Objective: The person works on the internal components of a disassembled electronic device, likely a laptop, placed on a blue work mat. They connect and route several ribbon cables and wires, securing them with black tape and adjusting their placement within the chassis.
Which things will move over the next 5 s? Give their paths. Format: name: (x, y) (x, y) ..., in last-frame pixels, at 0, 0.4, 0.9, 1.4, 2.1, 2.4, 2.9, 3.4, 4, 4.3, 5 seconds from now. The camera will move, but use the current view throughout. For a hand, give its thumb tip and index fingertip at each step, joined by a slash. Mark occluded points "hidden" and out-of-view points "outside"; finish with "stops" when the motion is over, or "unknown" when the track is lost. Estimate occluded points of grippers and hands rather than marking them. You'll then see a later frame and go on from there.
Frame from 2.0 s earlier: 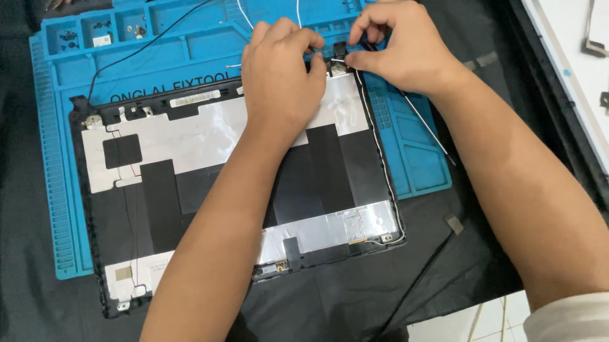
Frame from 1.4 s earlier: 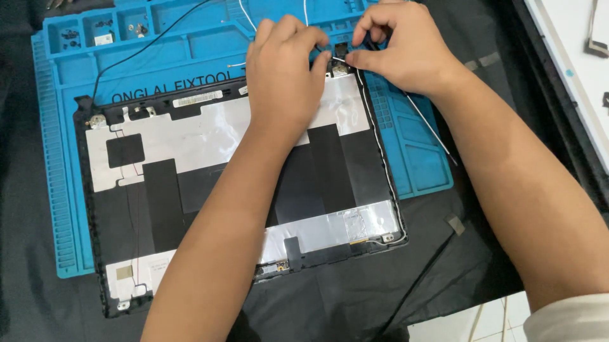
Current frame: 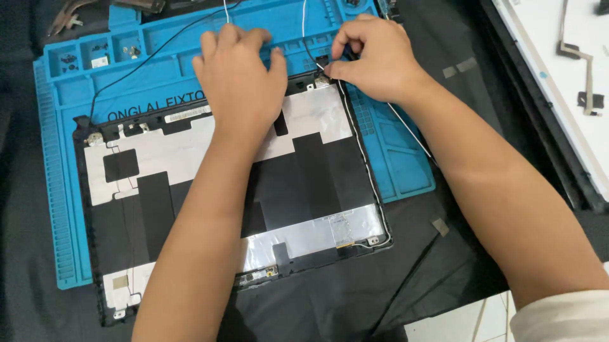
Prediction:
gray display ribbon cable with black tape: (574, 51) (574, 51) (574, 51) (574, 51) (588, 16) (561, 21) (449, 43) (386, 103) (234, 166) (230, 162) (221, 149)
left hand: (273, 54)/(268, 41) (229, 58)/(216, 45) (220, 77)/(211, 64) (229, 84)/(218, 70) (225, 81)/(213, 69) (222, 78)/(220, 60) (366, 130)/(392, 48) (335, 124)/(347, 114) (227, 164)/(227, 165) (226, 158)/(224, 158) (221, 148)/(218, 149)
right hand: (331, 74)/(342, 58) (328, 74)/(340, 61) (333, 74)/(341, 58) outside outside unknown

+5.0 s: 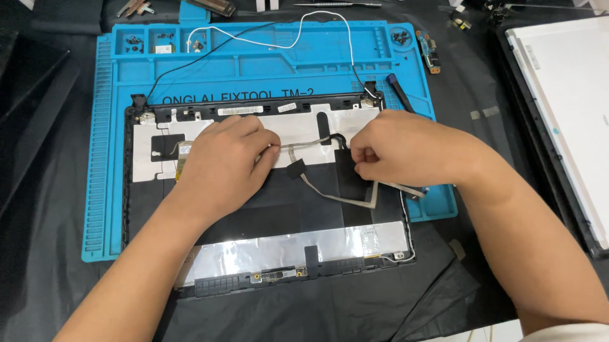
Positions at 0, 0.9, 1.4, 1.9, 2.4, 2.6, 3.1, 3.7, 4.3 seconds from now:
gray display ribbon cable with black tape: (291, 149) (297, 139) (294, 141) (308, 132) (301, 133) (295, 136) (291, 133) stops
left hand: (276, 150)/(271, 151) (272, 148)/(265, 146) (265, 153)/(273, 138) (259, 144)/(266, 131) (273, 138)/(269, 129) (276, 149)/(278, 141) (316, 264)/(306, 247) (311, 271)/(312, 258) (312, 267)/(309, 257)
right hand: (363, 173)/(364, 168) (385, 161)/(382, 135) (384, 166)/(391, 143) (432, 190)/(439, 176) (437, 179)/(429, 166) (419, 197)/(408, 184) (350, 241)/(346, 234) (339, 258)/(338, 251) (344, 254)/(334, 241)

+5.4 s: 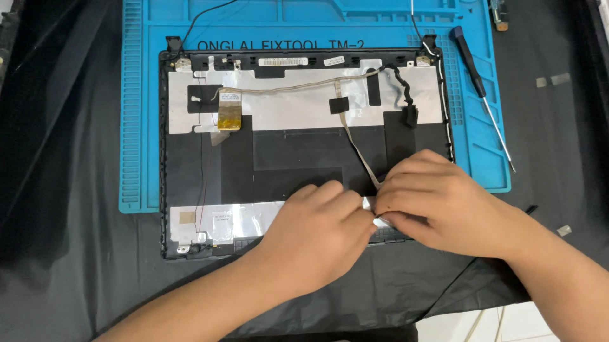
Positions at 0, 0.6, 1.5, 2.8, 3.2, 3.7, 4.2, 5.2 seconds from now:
gray display ribbon cable with black tape: (337, 85) (339, 88) (339, 87) (335, 84) (349, 82) (358, 97) (347, 71) (371, 67)
left hand: (367, 233)/(359, 229) (354, 219)/(359, 213) (359, 230)/(351, 226) (331, 154)/(332, 141) (312, 88)/(319, 81) (356, 75)/(359, 68) (292, 98)/(297, 75) (262, 52)/(274, 41)
right hand: (387, 217)/(381, 211) (385, 216)/(378, 212) (380, 223)/(383, 217) (383, 244)/(374, 231) (384, 235)/(377, 221) (385, 235)/(381, 221) (382, 236)/(379, 223) (383, 239)/(375, 228)

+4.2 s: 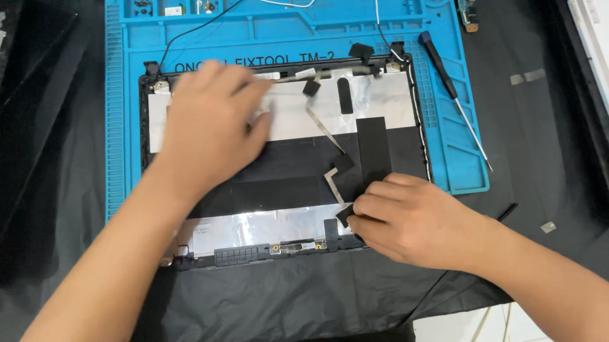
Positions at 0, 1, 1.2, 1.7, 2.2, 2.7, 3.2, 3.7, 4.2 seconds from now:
gray display ribbon cable with black tape: (314, 81) (333, 76) (330, 81) (324, 90) (318, 95) (315, 95) stops
left hand: (266, 110)/(268, 89) (231, 71)/(239, 60) (232, 87)/(238, 77) (233, 134)/(235, 130) (312, 253)/(303, 243) (317, 247)/(303, 247) (316, 248)/(306, 246) (317, 249)/(305, 247) (322, 248)/(313, 242)
right hand: (364, 237)/(359, 225) (365, 241)/(355, 230) (367, 241)/(355, 229) (368, 241)/(356, 232) (350, 245)/(348, 236) (347, 244)/(338, 231) (342, 242)/(333, 230) stops

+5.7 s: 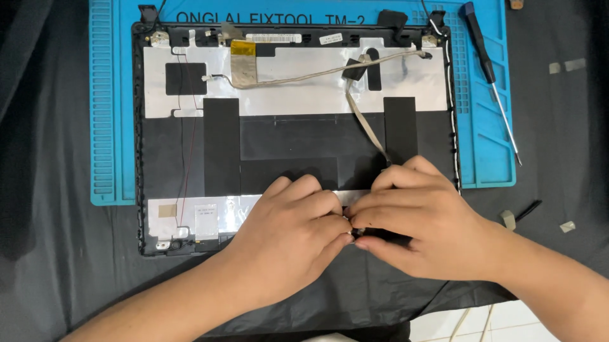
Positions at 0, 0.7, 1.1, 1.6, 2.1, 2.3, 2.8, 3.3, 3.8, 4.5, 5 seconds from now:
gray display ribbon cable with black tape: (351, 69) (349, 73) (349, 74) (346, 77) (349, 82) (350, 80) (347, 81) (349, 81) (346, 81) (346, 84) (349, 88)
left hand: (347, 245)/(339, 239) (340, 240)/(336, 231) (343, 241)/(333, 236) (341, 235)/(334, 233) (346, 246)/(339, 228) (347, 242)/(343, 233) (345, 238)/(338, 231) (332, 238)/(331, 231) (337, 241)/(334, 232) (333, 232)/(332, 234) (330, 234)/(330, 228)
right hand: (359, 245)/(359, 228) (360, 242)/(353, 230) (356, 237)/(354, 224) (354, 239)/(354, 223) (370, 224)/(363, 214) (366, 225)/(363, 214) (356, 235)/(354, 224) (360, 242)/(352, 229) (350, 237)/(347, 228) (348, 232)/(348, 222) (352, 241)/(354, 231)

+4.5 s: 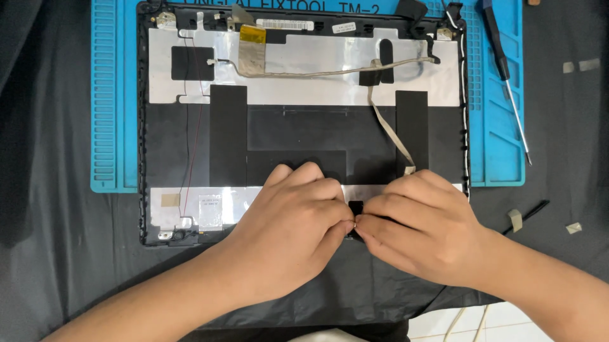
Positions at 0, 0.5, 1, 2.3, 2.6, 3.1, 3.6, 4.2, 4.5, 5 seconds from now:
gray display ribbon cable with black tape: (370, 70) (372, 75) (371, 74) (367, 76) (363, 76) (368, 79) (362, 80) (366, 77) (368, 77) (363, 78)
left hand: (346, 229)/(344, 231) (343, 231)/(343, 224) (342, 240)/(339, 234) (340, 238)/(329, 236) (339, 237)/(329, 235) (336, 236)/(326, 235) (337, 235)/(325, 235) (337, 237)/(326, 234) (338, 238)/(327, 234) (340, 242)/(332, 233)

